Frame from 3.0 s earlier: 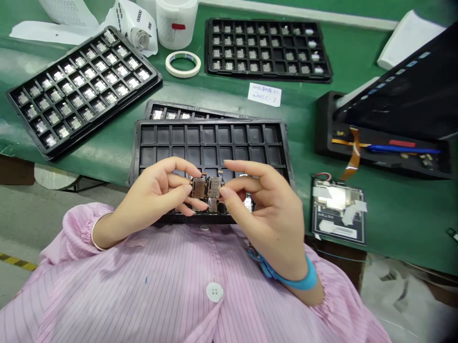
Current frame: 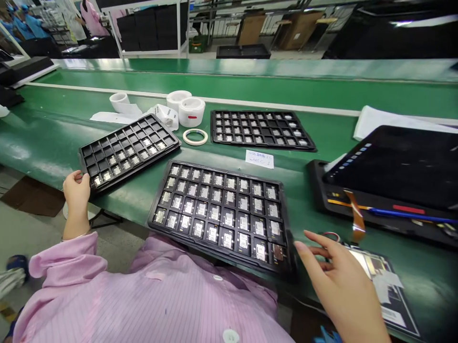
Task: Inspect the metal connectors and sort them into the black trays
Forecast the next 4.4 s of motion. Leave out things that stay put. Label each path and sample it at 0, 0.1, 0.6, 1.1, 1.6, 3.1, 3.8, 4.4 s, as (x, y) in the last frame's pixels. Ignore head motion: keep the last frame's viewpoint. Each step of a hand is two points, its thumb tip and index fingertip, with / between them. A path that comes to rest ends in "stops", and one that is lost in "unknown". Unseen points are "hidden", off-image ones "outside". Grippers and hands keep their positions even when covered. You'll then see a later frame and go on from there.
full black tray of connectors: (220, 213) (220, 213) (217, 211) (215, 217) (205, 227) (281, 215) (260, 213) (248, 209)
small metal connector: (185, 172) (185, 172) (185, 172) (185, 172) (185, 172) (211, 160) (197, 164) (192, 164)
small metal connector: (278, 253) (278, 253) (278, 253) (278, 253) (278, 253) (320, 275) (337, 288) (328, 286)
small metal connector: (260, 251) (260, 251) (260, 251) (260, 251) (260, 251) (310, 277) (313, 285) (302, 282)
left hand: (93, 171)/(89, 170) (89, 174)/(84, 174) (109, 186)/(93, 177) (157, 226)/(148, 204) (145, 229)/(140, 215) (169, 221)/(173, 200) (160, 216)/(163, 198) (157, 211)/(159, 195)
right hand: (297, 242)/(300, 235) (297, 243)/(300, 237) (290, 250)/(291, 242) (293, 288)/(288, 256) (302, 295)/(298, 284) unknown

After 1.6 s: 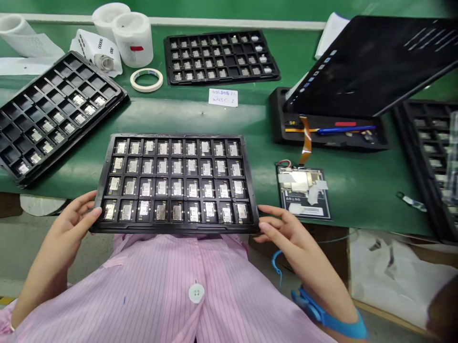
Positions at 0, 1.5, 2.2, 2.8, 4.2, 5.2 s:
full black tray of connectors: (176, 183) (244, 151) (221, 155) (212, 154) (173, 156) (174, 154)
small metal connector: (135, 147) (167, 101) (148, 113) (141, 114) (127, 116) (117, 109)
small metal connector: (242, 212) (307, 204) (304, 209) (291, 211) (249, 215) (251, 211)
small metal connector: (226, 213) (284, 207) (278, 211) (264, 212) (224, 215) (229, 210)
left hand: (104, 205)/(100, 191) (119, 191)/(122, 166) (112, 187)/(114, 166) (110, 182)/(110, 164) (101, 174)/(98, 157) (89, 174)/(86, 160)

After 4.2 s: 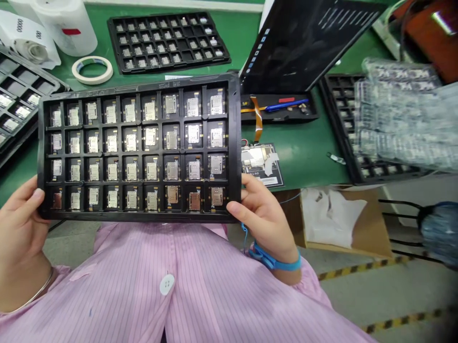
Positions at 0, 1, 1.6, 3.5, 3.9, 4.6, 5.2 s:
full black tray of connectors: (140, 152) (135, 149) (148, 146) (161, 147) (167, 148) (162, 146) (155, 150)
small metal connector: (73, 115) (48, 105) (65, 107) (78, 111) (85, 110) (77, 111) (64, 112)
small metal connector: (217, 196) (216, 192) (219, 181) (211, 178) (219, 178) (222, 179) (225, 185)
small metal connector: (195, 201) (197, 196) (204, 187) (198, 184) (205, 184) (206, 185) (206, 189)
left hand: (53, 187)/(46, 167) (34, 190)/(28, 174) (50, 199)/(43, 176) (63, 206)/(63, 186) (63, 205)/(64, 185) (62, 199)/(63, 180) (62, 193)/(62, 176)
right hand: (226, 200)/(226, 180) (222, 196)/(222, 177) (226, 181)/(226, 164) unknown

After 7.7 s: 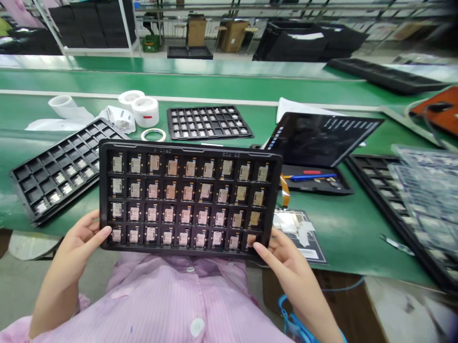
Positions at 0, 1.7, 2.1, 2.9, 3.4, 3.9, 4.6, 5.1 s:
full black tray of connectors: (186, 200) (196, 197) (194, 196) (179, 202) (176, 207) (173, 210) (176, 211) (177, 212)
small metal connector: (135, 164) (149, 162) (149, 160) (141, 168) (140, 175) (147, 176) (221, 120) hidden
small metal connector: (251, 241) (249, 230) (248, 226) (234, 227) (232, 231) stops
small metal connector: (233, 242) (234, 234) (233, 230) (218, 230) stops
left hand: (112, 225)/(111, 208) (111, 233)/(114, 213) (114, 227)/(114, 210) (118, 220)/(120, 207) (123, 216)/(123, 207) (119, 215)/(115, 205) (119, 224)/(119, 214) (115, 218)/(111, 207)
right hand: (255, 239)/(252, 226) (247, 229)/(246, 217) (244, 226)/(248, 215) unknown

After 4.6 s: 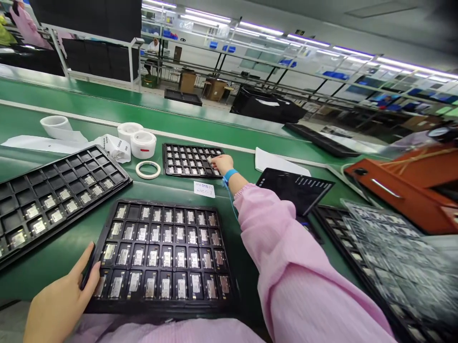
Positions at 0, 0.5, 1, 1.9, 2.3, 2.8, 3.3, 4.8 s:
left hand: (95, 275)/(95, 257) (91, 265)/(87, 247) (93, 261)/(91, 245) (93, 264)/(89, 247) (92, 264)/(88, 247) (93, 262)/(89, 246) (94, 261)/(90, 247) (96, 260)/(81, 246)

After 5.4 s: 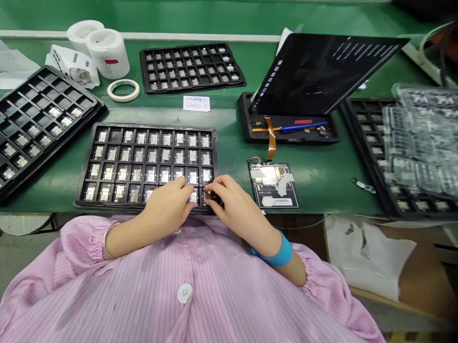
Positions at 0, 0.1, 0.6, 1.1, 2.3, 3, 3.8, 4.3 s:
small metal connector: (208, 196) (208, 196) (224, 195) (213, 204) (198, 213) (201, 212) stops
small metal connector: (193, 196) (193, 196) (192, 198) (195, 202) (183, 205) (188, 207) stops
left hand: (192, 200)/(189, 194) (192, 201)/(190, 194) (195, 206)/(190, 195) (192, 207)/(194, 202) (197, 212)/(197, 208) (184, 207)/(205, 202) stops
right hand: (211, 198)/(204, 195) (211, 199)/(205, 196) (227, 197)/(226, 196) (214, 199)/(214, 203) (200, 210)/(209, 219) (202, 210)/(213, 218) stops

